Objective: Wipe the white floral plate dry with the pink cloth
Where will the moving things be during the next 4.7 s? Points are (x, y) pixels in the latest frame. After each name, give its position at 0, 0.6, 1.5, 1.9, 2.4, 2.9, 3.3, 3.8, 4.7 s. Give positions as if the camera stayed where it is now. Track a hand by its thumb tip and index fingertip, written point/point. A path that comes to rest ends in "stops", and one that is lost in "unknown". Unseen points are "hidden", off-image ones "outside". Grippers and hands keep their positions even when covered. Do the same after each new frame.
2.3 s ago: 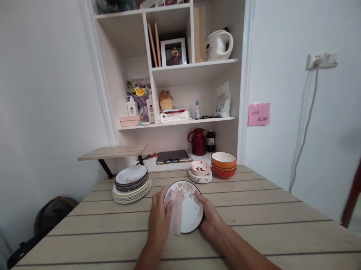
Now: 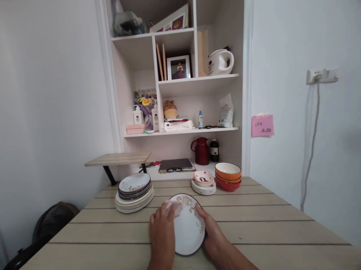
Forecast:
left hand: (168, 217)/(175, 205) (175, 218)/(182, 207) (166, 221)/(170, 206) (170, 225)/(176, 209) (166, 220)/(168, 207) (169, 223)/(174, 208) (168, 223)/(172, 209) (167, 222)/(172, 209) (169, 223)/(171, 202)

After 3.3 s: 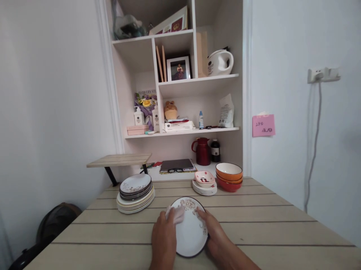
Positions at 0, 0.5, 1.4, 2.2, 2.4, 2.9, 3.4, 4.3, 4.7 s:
white floral plate: (187, 227) (187, 226) (189, 225) (191, 220) (194, 219) (183, 232) (190, 219) (195, 213) (184, 229)
pink cloth: (178, 214) (177, 213) (177, 214) (179, 212) (181, 212) (192, 221) (190, 215) (199, 221) (188, 215)
left hand: (169, 223)/(173, 209) (168, 222)/(173, 209) (170, 223)/(171, 203) (180, 219)/(172, 199) (178, 222)/(176, 201) (183, 224)/(193, 215) (179, 225)/(186, 215) (192, 231)/(197, 220) (178, 219)/(188, 206)
right hand: (195, 207)/(192, 209) (194, 208)/(191, 208) (195, 208)/(194, 208) (199, 206)/(195, 206) (200, 206)/(195, 208) (191, 207)/(185, 208) (200, 201)/(190, 203) (206, 198)/(195, 201) (192, 205)/(184, 207)

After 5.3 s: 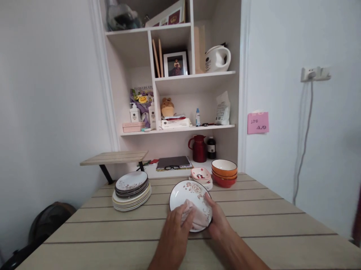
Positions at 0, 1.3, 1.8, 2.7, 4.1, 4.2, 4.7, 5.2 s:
white floral plate: (191, 206) (181, 222) (188, 209) (188, 209) (184, 216) (186, 212) (183, 215) (191, 207)
pink cloth: (196, 217) (185, 209) (187, 211) (195, 213) (179, 201) (180, 205) (191, 213) (187, 211)
left hand: (185, 225)/(195, 212) (182, 214)/(185, 201) (180, 218)/(185, 207) (192, 229)/(200, 218) (173, 210)/(176, 197) (175, 212)/(178, 202) (187, 216)/(191, 204) (181, 218)/(186, 209)
right hand: (202, 193)/(192, 195) (190, 200)/(182, 199) (199, 194)/(187, 196) (199, 193)/(191, 193) (193, 197)/(183, 198) (197, 195)/(186, 196) (194, 197)/(187, 195) (202, 192)/(192, 193)

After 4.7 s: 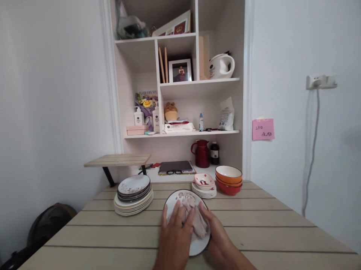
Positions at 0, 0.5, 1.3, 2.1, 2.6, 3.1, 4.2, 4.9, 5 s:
white floral plate: (187, 223) (195, 214) (192, 219) (191, 219) (187, 228) (193, 218) (194, 216) (182, 236) (181, 240)
pink cloth: (195, 221) (191, 218) (181, 213) (180, 226) (172, 219) (180, 215) (185, 208) (194, 232) (183, 221)
left hand: (191, 224)/(195, 211) (185, 225)/(190, 216) (174, 218)/(178, 208) (198, 234)/(202, 227) (178, 217)/(183, 204) (181, 224)/(188, 217) (188, 228)/(188, 217) (196, 232)/(202, 224) (180, 219)/(186, 210)
right hand: (199, 204)/(190, 201) (206, 199)/(195, 200) (202, 202)/(191, 205) (203, 201)/(192, 202) (195, 206)/(186, 207) (204, 200)/(193, 202) (206, 199)/(193, 202) (193, 208)/(186, 208) (189, 212)/(182, 210)

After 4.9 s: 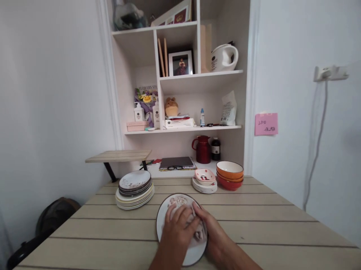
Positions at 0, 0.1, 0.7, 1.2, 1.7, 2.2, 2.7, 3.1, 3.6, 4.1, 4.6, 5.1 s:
white floral plate: (182, 229) (181, 233) (191, 212) (192, 212) (192, 211) (190, 213) (189, 215) (190, 214) (182, 225) (193, 211) (195, 206) (185, 218)
pink cloth: (193, 225) (183, 215) (187, 219) (183, 212) (191, 212) (194, 215) (194, 217) (190, 213) (188, 211) (188, 217) (187, 210) (194, 223)
left hand: (195, 225)/(201, 218) (179, 213)/(186, 204) (190, 224)/(197, 217) (176, 214)/(178, 197) (187, 222)/(192, 210) (191, 226)/(198, 212) (191, 224)/(198, 214) (186, 219)/(192, 209) (181, 215)/(191, 202) (177, 218)/(187, 204) (182, 218)/(190, 209) (194, 227)/(202, 215)
right hand: (192, 202)/(185, 203) (188, 206)/(182, 204) (202, 197)/(192, 199) (203, 196)/(193, 198) (204, 195)/(193, 197) (201, 195)/(192, 198) (200, 196)/(191, 198) (201, 197)/(189, 200) (192, 203)/(186, 199) (204, 195)/(192, 197) (208, 191)/(196, 191) (196, 199)/(188, 199)

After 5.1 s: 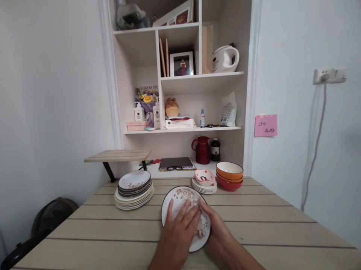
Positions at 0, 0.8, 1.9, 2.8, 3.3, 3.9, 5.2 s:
white floral plate: (186, 219) (192, 212) (193, 209) (193, 208) (183, 223) (185, 220) (185, 223)
pink cloth: (195, 224) (190, 213) (187, 209) (192, 215) (181, 206) (197, 223) (187, 210)
left hand: (195, 228)/(203, 215) (189, 223)/(195, 215) (182, 218)/(188, 211) (190, 224)/(196, 214) (173, 211)/(182, 200) (189, 223)/(200, 214) (175, 217)/(184, 205)
right hand: (197, 200)/(189, 200) (203, 195)/(191, 197) (205, 194)/(193, 194) (207, 194)/(193, 196) (195, 201)/(184, 202) (196, 203)/(186, 207) (195, 204)/(186, 206)

